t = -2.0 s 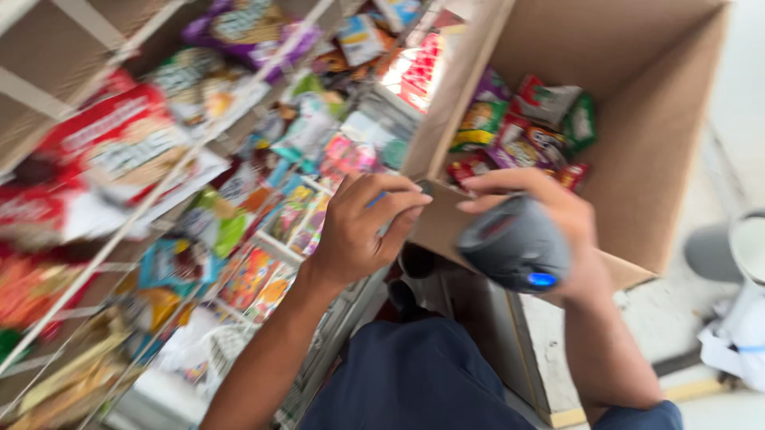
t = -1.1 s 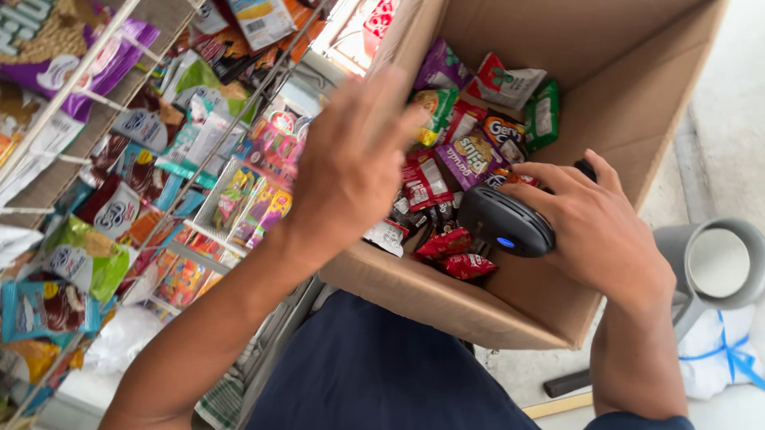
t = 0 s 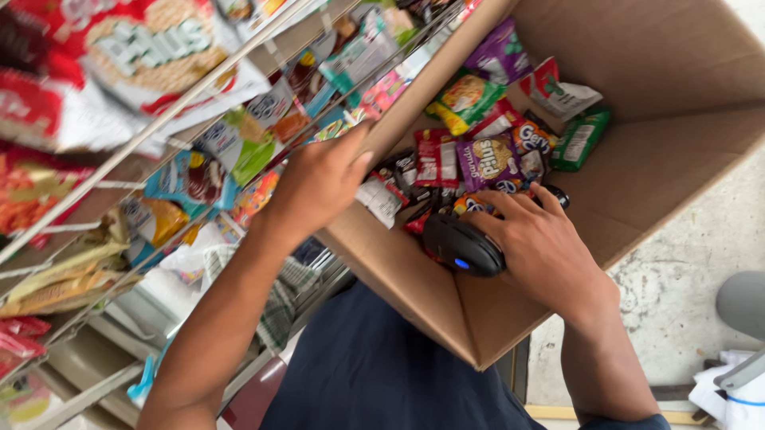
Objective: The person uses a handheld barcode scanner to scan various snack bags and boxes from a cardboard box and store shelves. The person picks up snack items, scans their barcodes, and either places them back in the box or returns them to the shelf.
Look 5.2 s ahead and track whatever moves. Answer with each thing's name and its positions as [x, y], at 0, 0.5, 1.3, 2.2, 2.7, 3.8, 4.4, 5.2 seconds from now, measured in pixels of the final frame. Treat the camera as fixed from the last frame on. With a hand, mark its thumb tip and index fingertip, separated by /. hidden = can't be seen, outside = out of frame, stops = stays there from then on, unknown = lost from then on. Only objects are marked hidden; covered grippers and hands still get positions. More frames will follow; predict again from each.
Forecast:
black handheld barcode scanner: [466, 245] [449, 256] [452, 260] [381, 327] [209, 377] [187, 378] [200, 383] outside
red and white Garuda Pilus snack bags: [379, 201] [379, 201] [376, 201] outside outside outside outside outside
left hand: [373, 154]/[375, 118] [402, 222]/[407, 219] [397, 233]/[407, 227] [284, 319]/[273, 263] [135, 391]/[136, 356] outside/[121, 401] [146, 413]/[172, 385] [116, 425]/[116, 396]
right hand: [503, 255]/[464, 212] [485, 252]/[454, 232] [483, 270]/[458, 241] [344, 345]/[353, 283] [187, 404]/[185, 374] [176, 399]/[173, 385] [191, 413]/[190, 387] outside

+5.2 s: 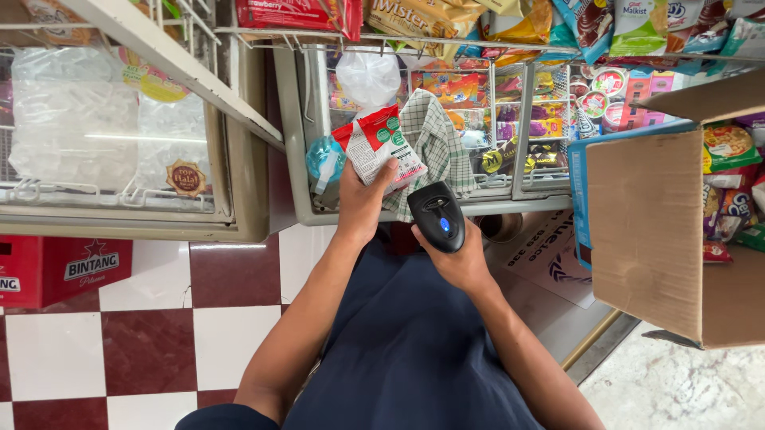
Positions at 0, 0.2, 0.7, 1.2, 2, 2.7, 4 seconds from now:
black handheld barcode scanner: [438, 216] [441, 214] [524, 188] [565, 189] outside outside outside
red and white Garuda Pilus snack bags: [381, 147] [386, 144] [456, 177] [508, 182] outside outside outside
left hand: [393, 160]/[383, 140] [398, 160]/[388, 138] [460, 199]/[454, 168] [507, 168]/[514, 153] outside [744, 26]/outside [742, 3]/outside
right hand: [415, 229]/[424, 219] [422, 229]/[431, 217] [479, 195]/[496, 182] [517, 194]/[539, 165] [712, 151]/outside outside outside

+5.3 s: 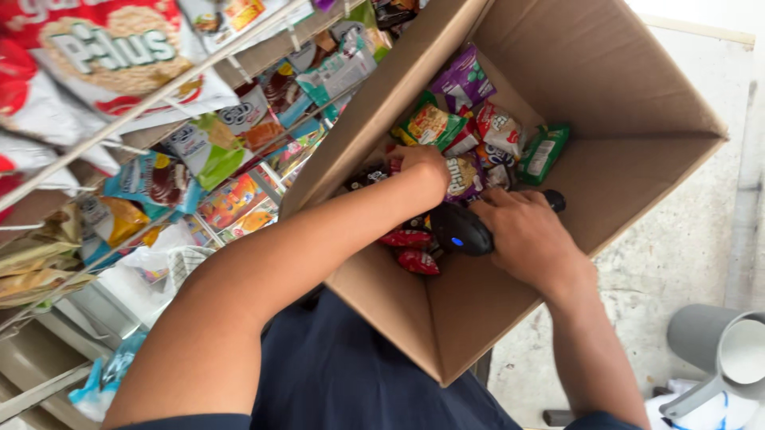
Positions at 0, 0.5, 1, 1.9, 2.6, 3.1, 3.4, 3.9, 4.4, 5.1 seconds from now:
black handheld barcode scanner: [463, 229] [471, 219] [487, 233] [142, 326] [158, 303] [157, 316] [165, 338] stops
green Garuda Rosta snack bag: [430, 125] [437, 127] [384, 249] [103, 414] [125, 384] [90, 380] [74, 385] [80, 383] [89, 378] [93, 377]
left hand: [419, 186]/[424, 170] [438, 174]/[440, 172] [354, 237]/[371, 239] [60, 389]/[59, 388] [156, 399]/[128, 371] [131, 374]/[99, 364] [120, 373]/[77, 372] [130, 370]/[84, 371] [136, 366]/[94, 366] [140, 366]/[95, 364]
right hand: [494, 249]/[471, 206] [505, 231]/[483, 201] [445, 259]/[458, 221] [146, 389]/[142, 350] [156, 346]/[157, 321] [157, 352]/[159, 329] [166, 377]/[180, 349] [170, 379]/[182, 355] stops

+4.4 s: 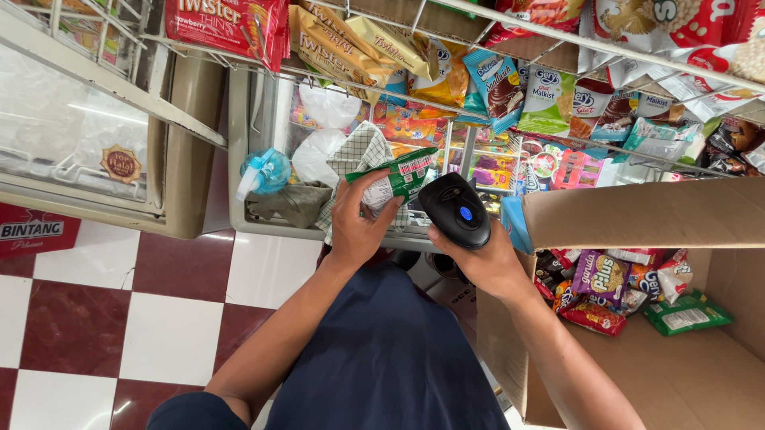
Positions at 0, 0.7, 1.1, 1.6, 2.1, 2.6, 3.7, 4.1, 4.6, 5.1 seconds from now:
black handheld barcode scanner: [455, 210] [454, 211] [454, 212] [488, 194] [491, 190] [461, 196] [377, 216] [378, 218] [436, 191] [584, 196]
green Garuda Rosta snack bag: [396, 180] [396, 182] [395, 184] [417, 211] [425, 224] [404, 233] [319, 190] [325, 189] [348, 194] [501, 196]
left hand: [400, 199]/[386, 171] [400, 201]/[385, 170] [400, 203]/[377, 161] [414, 226]/[403, 187] [423, 220]/[418, 207] [396, 218]/[393, 217] [305, 193]/[307, 194] [314, 192]/[314, 191] [335, 206]/[328, 206] [492, 273]/[483, 263]
right hand: [432, 234]/[437, 227] [431, 236]/[438, 228] [431, 237]/[436, 229] [451, 209]/[465, 203] [455, 207]/[462, 202] [428, 225]/[441, 212] [362, 245]/[371, 218] [363, 248]/[371, 216] [411, 209]/[410, 184] [525, 232]/[553, 173]

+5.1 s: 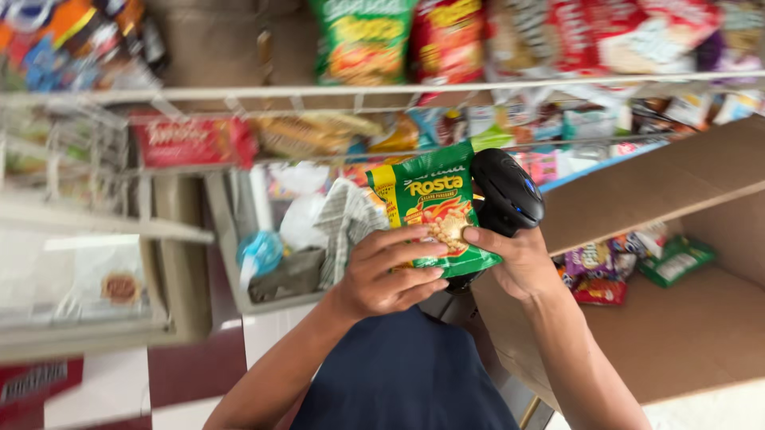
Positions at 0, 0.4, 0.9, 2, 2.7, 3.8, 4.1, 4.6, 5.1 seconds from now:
black handheld barcode scanner: [507, 191] [664, 234] outside outside outside outside outside outside outside
green Garuda Rosta snack bag: [435, 210] [603, 209] outside outside outside outside outside outside outside
left hand: [444, 280]/[432, 273] [530, 238]/[538, 187] [736, 254]/[745, 213] outside outside outside outside outside outside
right hand: [466, 236]/[477, 178] [586, 252]/[630, 195] outside outside outside outside outside outside outside

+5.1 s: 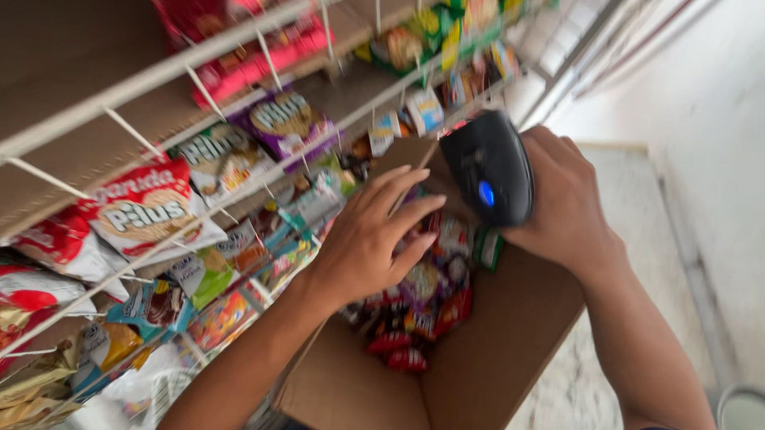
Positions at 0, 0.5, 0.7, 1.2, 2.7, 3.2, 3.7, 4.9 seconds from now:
black handheld barcode scanner: [489, 168] [487, 251] [487, 259] [474, 280] [461, 278] [453, 283] [455, 283] [236, 426]
purple Garuda Pilus snack bag: [422, 284] [422, 284] [422, 284] [422, 284] hidden [422, 304] [416, 305] outside
purple Garuda Pilus snack bag: [404, 216] [404, 216] [404, 216] [404, 216] hidden hidden [431, 297] outside
left hand: [428, 238]/[434, 203] [378, 229]/[403, 195] [389, 223]/[417, 189] [383, 201]/[410, 169] [445, 280]/[445, 270] [458, 310]/[466, 295] [453, 299]/[459, 283] outside
right hand: [495, 194]/[505, 153] [514, 282]/[507, 256] [514, 289]/[510, 265] [509, 296]/[496, 266] [480, 298]/[476, 266] [479, 302]/[469, 273] [479, 303]/[469, 272] outside

